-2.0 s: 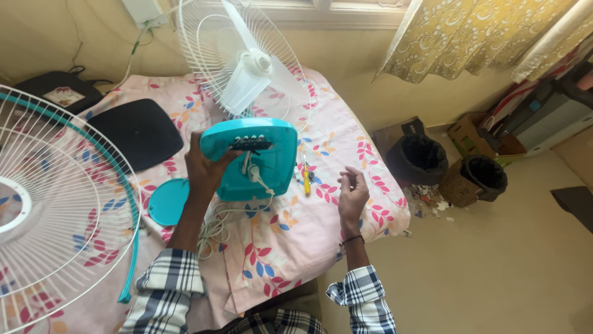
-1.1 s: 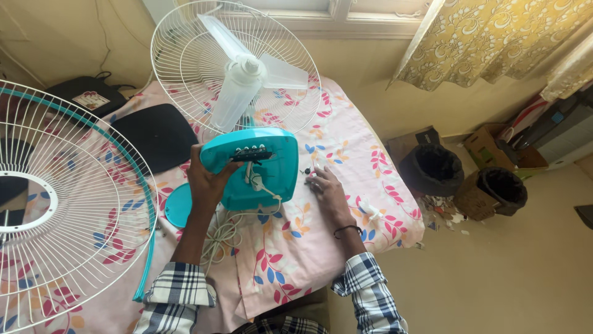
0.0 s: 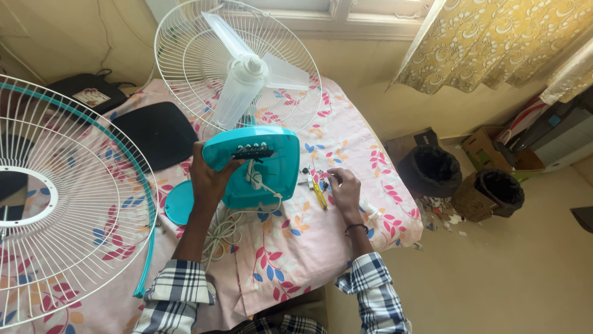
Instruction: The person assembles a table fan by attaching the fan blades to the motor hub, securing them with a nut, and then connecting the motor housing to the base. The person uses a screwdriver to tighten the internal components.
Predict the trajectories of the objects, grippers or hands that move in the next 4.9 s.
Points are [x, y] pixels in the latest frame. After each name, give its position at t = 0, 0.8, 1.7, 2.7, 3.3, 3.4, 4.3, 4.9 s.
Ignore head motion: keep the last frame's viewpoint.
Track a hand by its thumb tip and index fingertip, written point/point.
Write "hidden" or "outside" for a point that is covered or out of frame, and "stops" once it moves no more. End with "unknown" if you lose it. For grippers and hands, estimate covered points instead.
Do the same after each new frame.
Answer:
small metal screw: hidden [317, 161] [273, 156] hidden hidden hidden hidden [284, 164]
left hand: [244, 160]/[218, 146] [241, 160]/[216, 146] [239, 160]/[214, 148] [243, 159]/[216, 144] [242, 155]/[209, 141] [244, 158]/[205, 139] [246, 155]/[217, 143] [246, 155]/[220, 145]
right hand: [329, 175]/[330, 169] [318, 161]/[319, 162] [272, 163]/[273, 154] [274, 154]/[274, 151] [274, 152]/[273, 149] [275, 150]/[273, 149] [275, 152]/[273, 149] [290, 165]/[291, 157]

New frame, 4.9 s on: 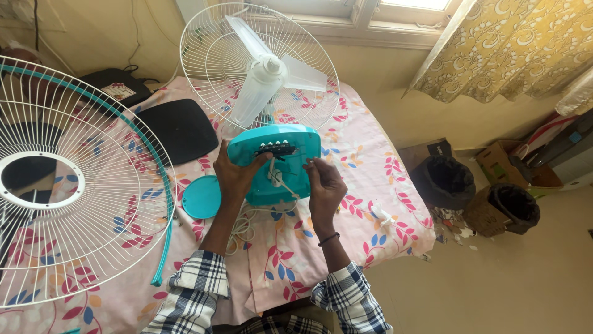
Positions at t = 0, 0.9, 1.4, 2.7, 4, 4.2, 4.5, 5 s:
right hand: [313, 165]/[313, 158] [310, 163]/[311, 159] [303, 159]/[305, 152] [302, 158]/[303, 152] [301, 152]/[305, 156] [300, 156]/[308, 151] [303, 157]/[304, 153] [300, 153]/[304, 158]

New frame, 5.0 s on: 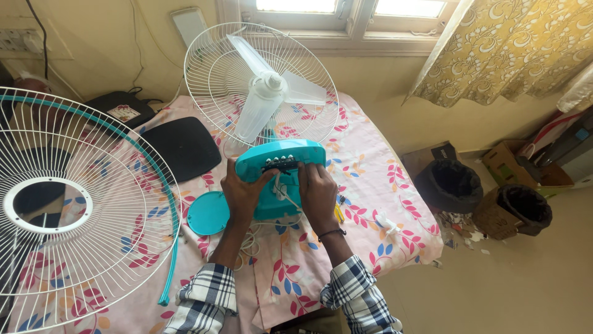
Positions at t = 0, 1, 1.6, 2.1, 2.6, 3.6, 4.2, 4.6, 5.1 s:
small metal screw: hidden hidden hidden hidden hidden hidden hidden [339, 182] [325, 173]
right hand: [301, 167]/[305, 171] [300, 167]/[306, 173] [304, 171]/[305, 166] [300, 166]/[306, 172] [306, 174]/[304, 165] [348, 190]/[350, 188] [346, 181]/[346, 177] [339, 182]/[343, 182] [328, 177]/[327, 172]

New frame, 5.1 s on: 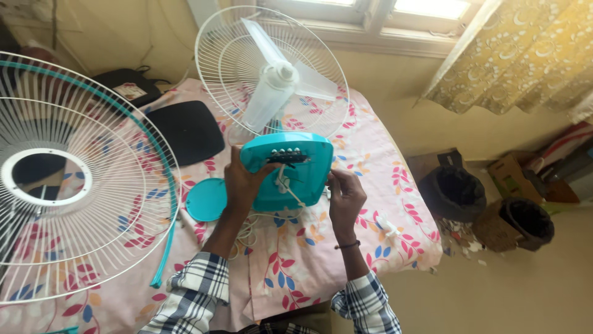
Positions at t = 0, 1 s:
small metal screw: [331, 171] [273, 163]
right hand: [333, 175]/[333, 170] [274, 169]/[276, 162]

